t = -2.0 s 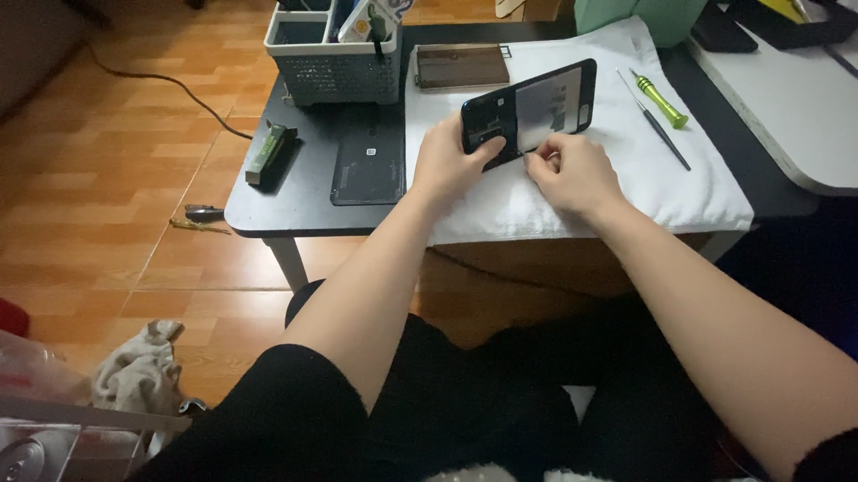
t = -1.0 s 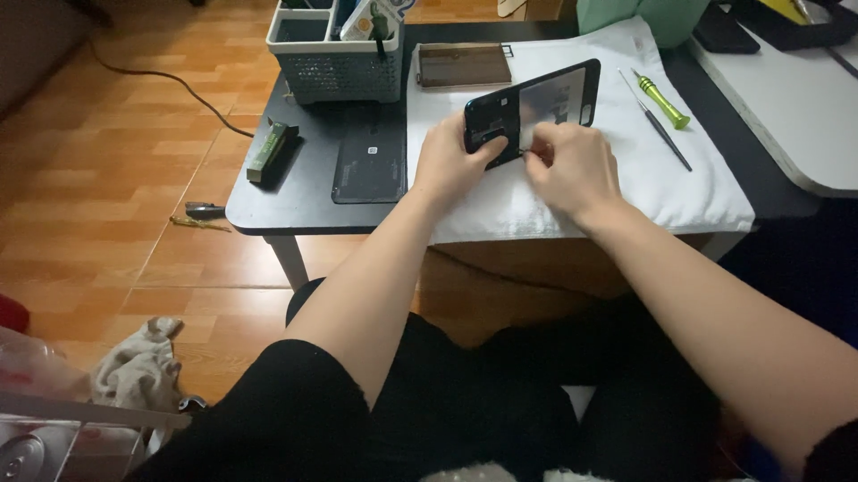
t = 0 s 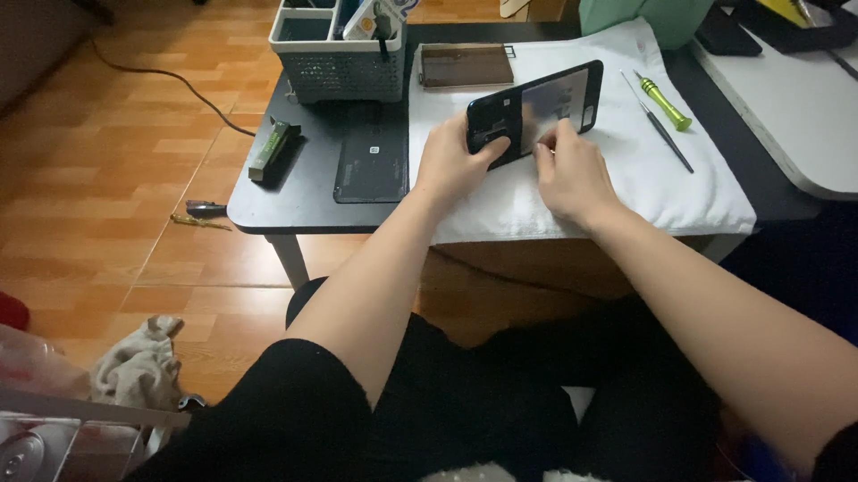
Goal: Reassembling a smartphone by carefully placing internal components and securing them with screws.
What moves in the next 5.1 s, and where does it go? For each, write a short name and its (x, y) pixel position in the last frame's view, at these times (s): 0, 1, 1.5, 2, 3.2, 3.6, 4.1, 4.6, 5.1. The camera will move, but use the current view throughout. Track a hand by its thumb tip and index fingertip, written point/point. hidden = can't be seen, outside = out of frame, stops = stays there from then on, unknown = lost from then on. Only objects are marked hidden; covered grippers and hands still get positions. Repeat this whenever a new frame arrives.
small silver screwdriver: (547, 151) hidden hidden (535, 158) hidden (539, 168) (540, 170) (541, 171) (538, 162)
right hand: (542, 147)/(543, 147) (543, 152)/(543, 160) (534, 155)/(535, 152) (532, 156)/(530, 160) (544, 157)/(534, 135) (547, 170)/(528, 164) (550, 153)/(526, 132) (552, 175)/(535, 174) (544, 146)/(547, 170)

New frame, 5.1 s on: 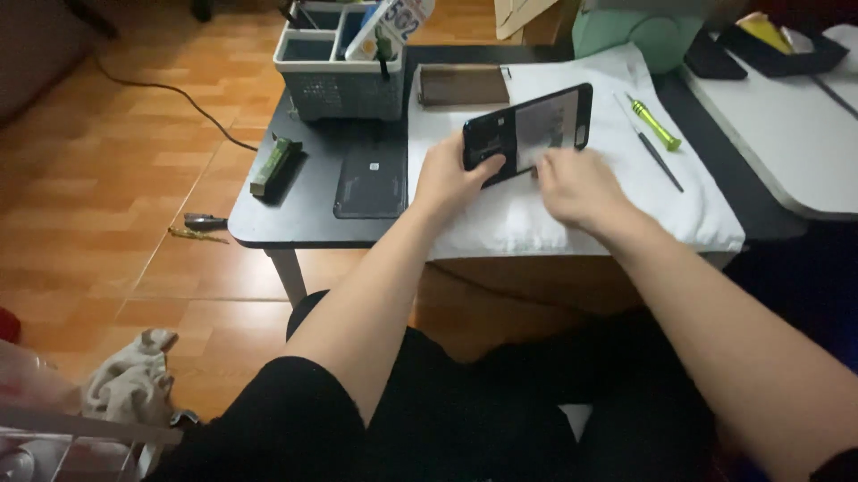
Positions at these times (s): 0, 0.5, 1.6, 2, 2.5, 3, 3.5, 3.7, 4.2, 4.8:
opened black smartphone: (528, 135) (529, 133) (529, 133) (530, 133) (530, 131) (528, 133) (539, 124) (558, 98) (541, 153) (541, 123)
small silver screwdriver: (534, 178) (531, 169) (542, 173) (542, 172) (528, 168) (538, 174) (546, 167) (539, 172) (553, 181) (548, 169)
left hand: (500, 156)/(488, 145) (499, 155)/(488, 145) (502, 153)/(492, 143) (502, 153)/(490, 147) (501, 153)/(490, 144) (501, 155)/(490, 144) (511, 142)/(497, 127) (519, 111)/(518, 84) (474, 166)/(494, 154) (513, 147)/(497, 122)
right hand: (540, 162)/(543, 185) (536, 175)/(534, 182) (531, 170)/(530, 181) (531, 169)/(528, 175) (531, 166)/(528, 184) (526, 173)/(525, 173) (538, 169)/(539, 164) (542, 177)/(539, 182) (543, 181)/(542, 183) (551, 171)/(534, 163)

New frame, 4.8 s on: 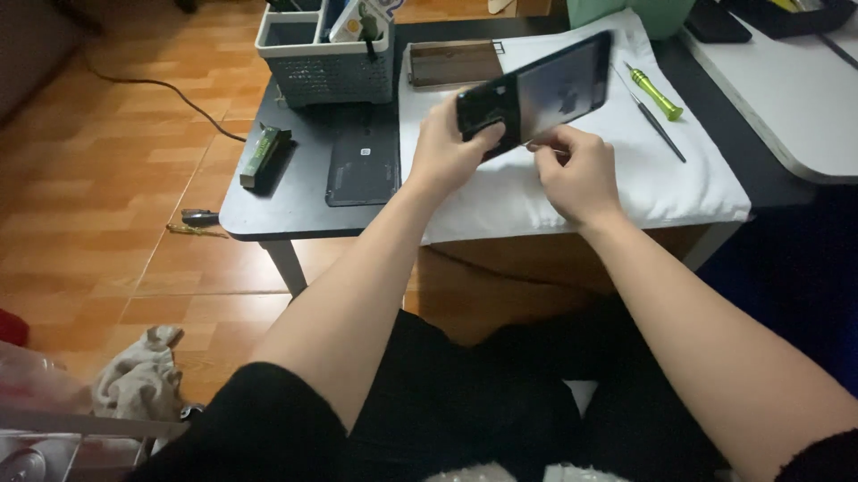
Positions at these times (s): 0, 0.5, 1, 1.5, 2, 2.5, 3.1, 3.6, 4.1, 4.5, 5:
opened black smartphone: (534, 99) (506, 116) stops
small silver screwdriver: (543, 147) (526, 141) (529, 152) (529, 154) (522, 150) stops
left hand: (506, 126)/(489, 101) (486, 135)/(459, 104) (485, 132)/(468, 115) (489, 136)/(472, 116) (488, 134)/(473, 120) (491, 133)/(472, 120) (493, 135)/(473, 118) (493, 136)/(474, 120) (487, 150)/(472, 123) stops
right hand: (546, 149)/(529, 142) (527, 145)/(526, 151) (525, 154)/(526, 161) (525, 151)/(528, 158) (527, 153)/(526, 149) (522, 152)/(524, 142) (529, 135)/(537, 158) (522, 135)/(530, 165) (535, 134)/(534, 167) (531, 153)/(530, 161) (520, 148)/(519, 151)

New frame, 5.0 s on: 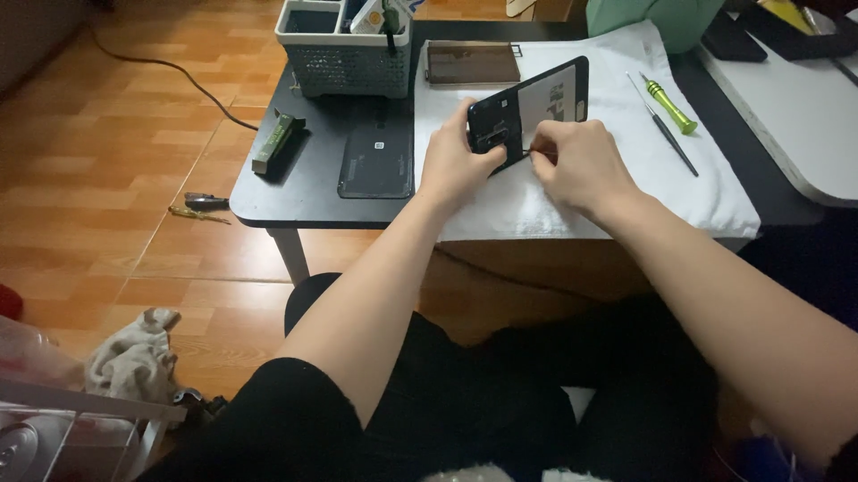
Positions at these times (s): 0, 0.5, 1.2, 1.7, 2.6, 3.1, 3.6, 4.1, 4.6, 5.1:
opened black smartphone: (528, 114) (527, 112) (530, 110) (529, 109) (530, 111) (523, 114) (525, 137) (524, 146) stops
small silver screwdriver: (534, 153) (538, 156) (537, 149) hidden hidden (542, 156) (590, 141) (580, 137) (582, 135) (585, 130)
left hand: (504, 152)/(491, 121) (511, 155)/(483, 110) (511, 154)/(484, 111) (511, 154)/(484, 111) (509, 158)/(482, 107) (508, 152)/(471, 107) (494, 144)/(470, 105) (479, 144)/(479, 84) (503, 164)/(507, 157) (504, 164)/(510, 160)
right hand: (535, 150)/(534, 153) (535, 151)/(527, 148) (536, 148)/(540, 145) (549, 142)/(555, 113) (540, 148)/(536, 115) (533, 156)/(530, 153) (581, 141)/(580, 129) (572, 142)/(567, 135) (568, 130)/(567, 136) (569, 119)/(568, 156)

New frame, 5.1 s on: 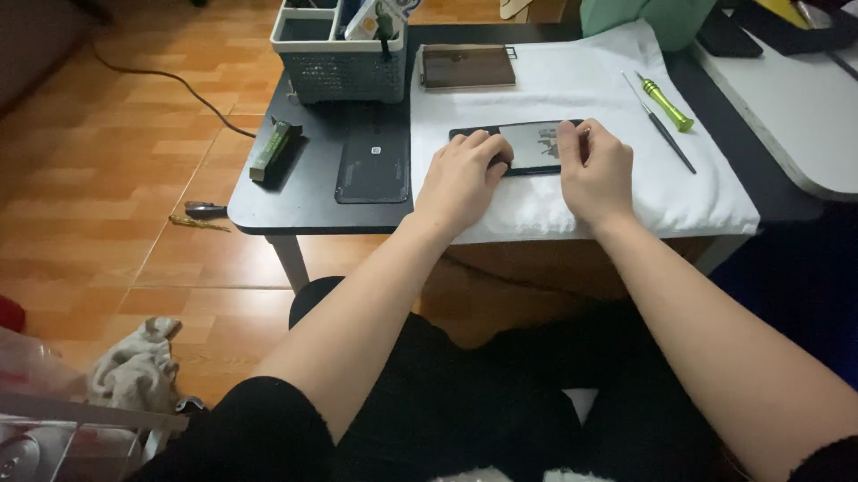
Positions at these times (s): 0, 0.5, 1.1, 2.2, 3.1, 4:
small silver screwdriver: (581, 130) (572, 127) (517, 135) (518, 135) (501, 132) (500, 138)
left hand: (500, 166)/(507, 162) (500, 168)/(508, 164) (483, 157)/(483, 121) (487, 160)/(477, 114) (486, 161)/(475, 119) (495, 170)/(503, 155)
right hand: (565, 120)/(565, 157) (562, 127)/(567, 138) (511, 137)/(512, 131) (511, 136)/(515, 141) (499, 136)/(508, 147) (508, 148)/(511, 146)

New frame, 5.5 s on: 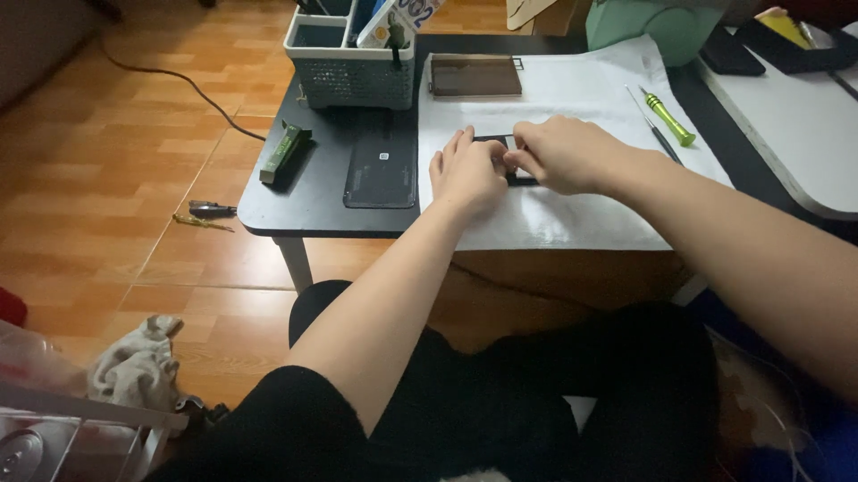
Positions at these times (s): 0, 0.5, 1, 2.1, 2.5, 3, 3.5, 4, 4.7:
opened black smartphone: (517, 161) (516, 160) (519, 159) (536, 156) (536, 156) (536, 156) (524, 154) stops
small silver screwdriver: hidden hidden (522, 162) (529, 125) (531, 121) (517, 112) (489, 124) (491, 121) (489, 128)
left hand: (498, 172)/(511, 163) (499, 177)/(508, 154) (517, 172)/(516, 172) (458, 89)/(447, 97) (440, 88)/(431, 93) (467, 106)/(474, 107) (469, 130)/(481, 124) (468, 131)/(481, 125) (468, 136)/(476, 133)
right hand: (517, 151)/(528, 155) (508, 148)/(535, 155) (536, 159)/(529, 153) (525, 112)/(529, 126) (519, 121)/(527, 134) (513, 95)/(522, 116) (487, 110)/(499, 123) (486, 104)/(504, 130) (488, 110)/(500, 128)

